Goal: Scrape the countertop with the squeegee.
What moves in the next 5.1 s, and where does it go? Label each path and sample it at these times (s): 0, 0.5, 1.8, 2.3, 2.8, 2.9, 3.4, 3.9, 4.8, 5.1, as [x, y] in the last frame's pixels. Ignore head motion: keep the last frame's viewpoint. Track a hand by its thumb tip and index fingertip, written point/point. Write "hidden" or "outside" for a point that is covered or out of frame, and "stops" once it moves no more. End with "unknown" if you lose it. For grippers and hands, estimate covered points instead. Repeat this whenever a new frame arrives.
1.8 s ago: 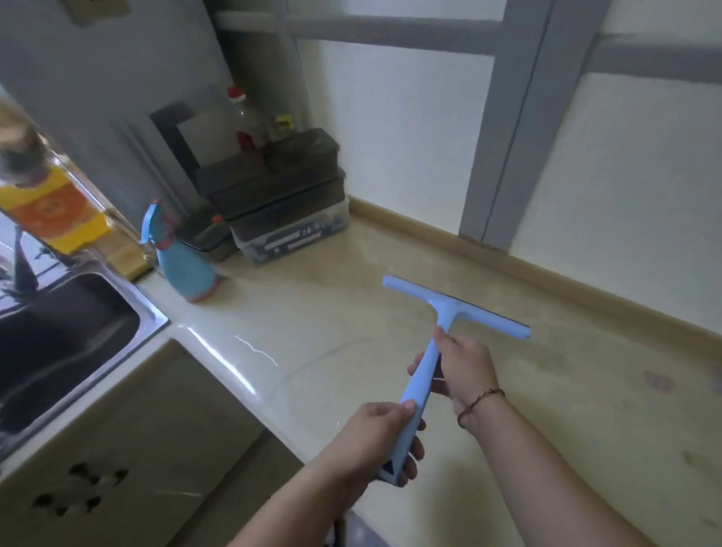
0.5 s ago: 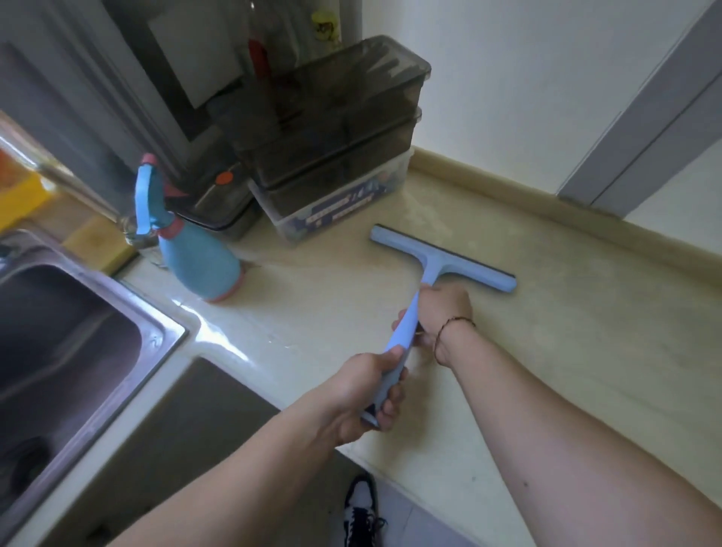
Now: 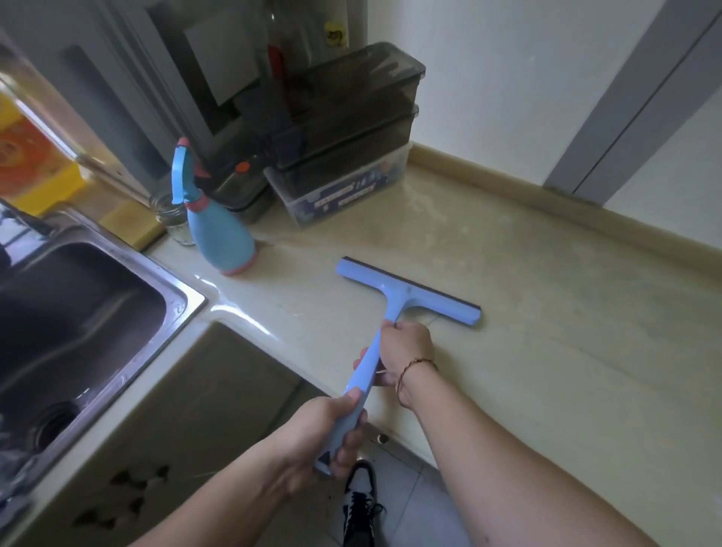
light blue squeegee: [394, 307] [374, 342] [333, 309] [303, 349] [512, 265] [566, 246] [608, 241] [564, 318] [518, 455] [540, 467]
left hand: [360, 392]/[360, 423] [330, 442]/[329, 477] [285, 399]/[285, 435] unknown
right hand: [386, 326]/[376, 337] [362, 360]/[352, 372] [324, 323]/[315, 342] [283, 372]/[276, 391] [497, 286]/[487, 300] [552, 266]/[541, 279] [586, 253]/[577, 269] [548, 337]/[529, 346] [506, 471]/[511, 513] [526, 479]/[541, 532]

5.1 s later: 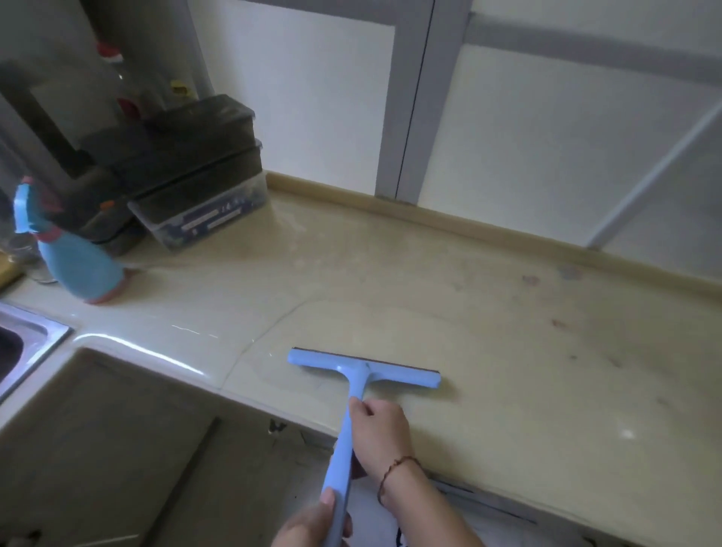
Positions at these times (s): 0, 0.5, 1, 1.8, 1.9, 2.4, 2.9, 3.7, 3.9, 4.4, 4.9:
light blue squeegee: [357, 383] [534, 263] [541, 259] [537, 419] [537, 442] [554, 473] [674, 306] [684, 362] [709, 440] outside outside
left hand: [340, 487]/[344, 545] [522, 316]/[540, 340] [538, 305]/[556, 326] [531, 524]/outside [542, 541]/outside outside [684, 368]/[706, 397] [704, 438]/outside outside outside outside
right hand: [351, 398]/[358, 429] [522, 276]/[517, 291] [529, 270]/[524, 282] [527, 432]/[519, 456] [530, 457]/[524, 481] [546, 489]/[541, 520] [655, 314]/[652, 327] [666, 376]/[659, 387] [689, 455]/[682, 468] outside outside

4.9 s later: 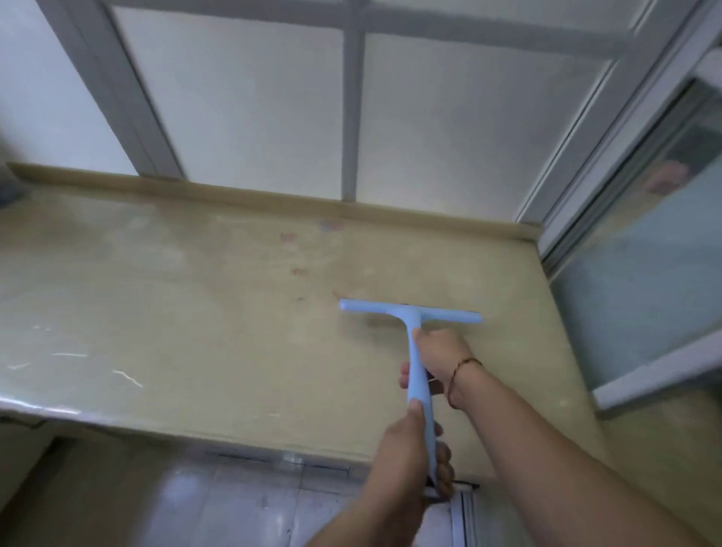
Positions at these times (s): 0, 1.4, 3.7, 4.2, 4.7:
light blue squeegee: [413, 324] [466, 418] hidden hidden hidden
left hand: [413, 402]/[435, 439] [493, 546]/outside unknown
right hand: [416, 333]/[408, 349] [476, 428]/[486, 446] unknown

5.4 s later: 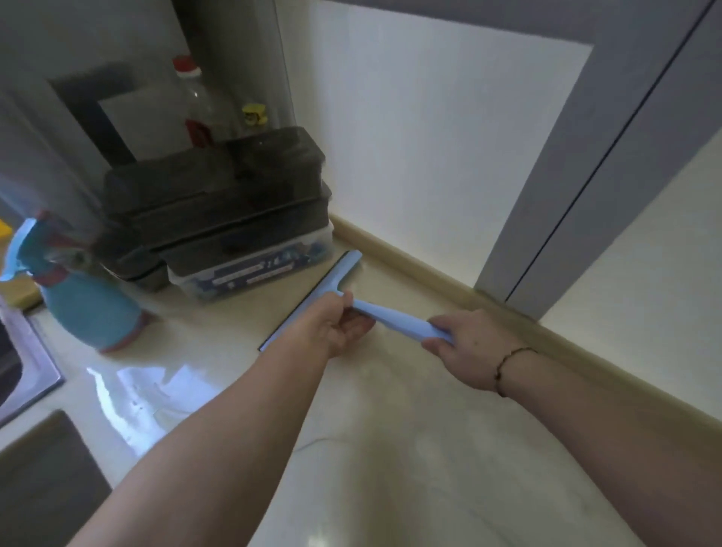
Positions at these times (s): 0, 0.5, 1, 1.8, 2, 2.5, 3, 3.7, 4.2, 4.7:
light blue squeegee: [342, 297] [417, 334] [548, 426] outside outside outside outside hidden hidden hidden
left hand: [355, 296]/[360, 303] [435, 344]/[437, 346] [570, 437]/[582, 446] outside outside outside outside unknown
right hand: [423, 334]/[436, 346] [527, 391]/[535, 403] outside outside outside unknown

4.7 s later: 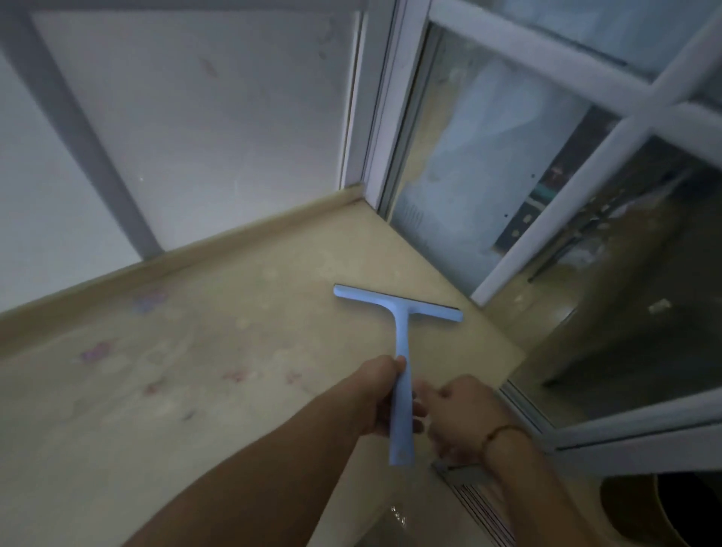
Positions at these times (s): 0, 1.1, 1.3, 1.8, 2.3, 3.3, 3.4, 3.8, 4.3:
light blue squeegee: [402, 318] [284, 414] [224, 471] outside outside outside outside outside hidden
left hand: [404, 360]/[418, 397] [247, 478]/[215, 546] outside outside outside unknown
right hand: [413, 374]/[430, 421] [281, 427]/[267, 444] [233, 474]/[213, 498] outside outside outside outside outside outside

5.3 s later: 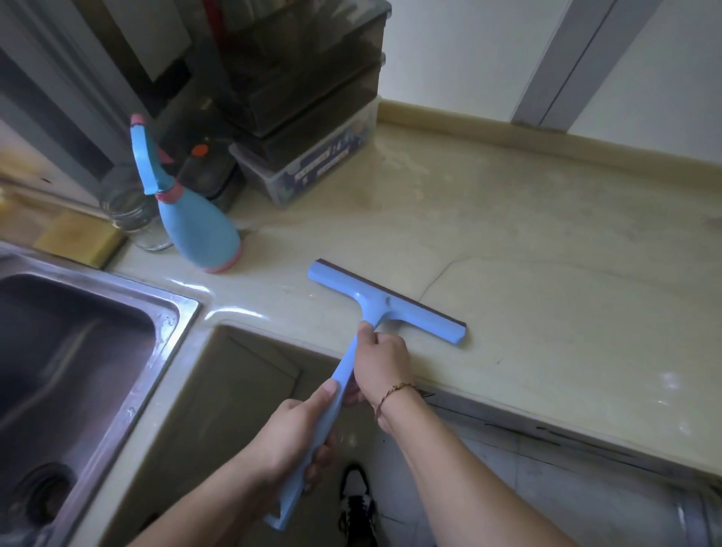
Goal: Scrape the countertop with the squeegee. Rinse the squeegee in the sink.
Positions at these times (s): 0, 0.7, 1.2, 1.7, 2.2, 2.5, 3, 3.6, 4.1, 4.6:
light blue squeegee: [371, 316] [354, 279] [337, 319] [333, 328] [323, 308] [257, 309] outside outside outside outside
left hand: [335, 381]/[332, 438] [334, 341]/[349, 396] [318, 399]/[328, 457] [313, 438]/[337, 501] [302, 534]/[313, 483] [266, 543]/[282, 516] outside outside outside outside
right hand: [363, 322]/[350, 354] [347, 275]/[345, 317] [341, 323]/[339, 362] [336, 336]/[341, 379] [335, 308]/[330, 356] [261, 344]/[274, 365] outside outside outside outside

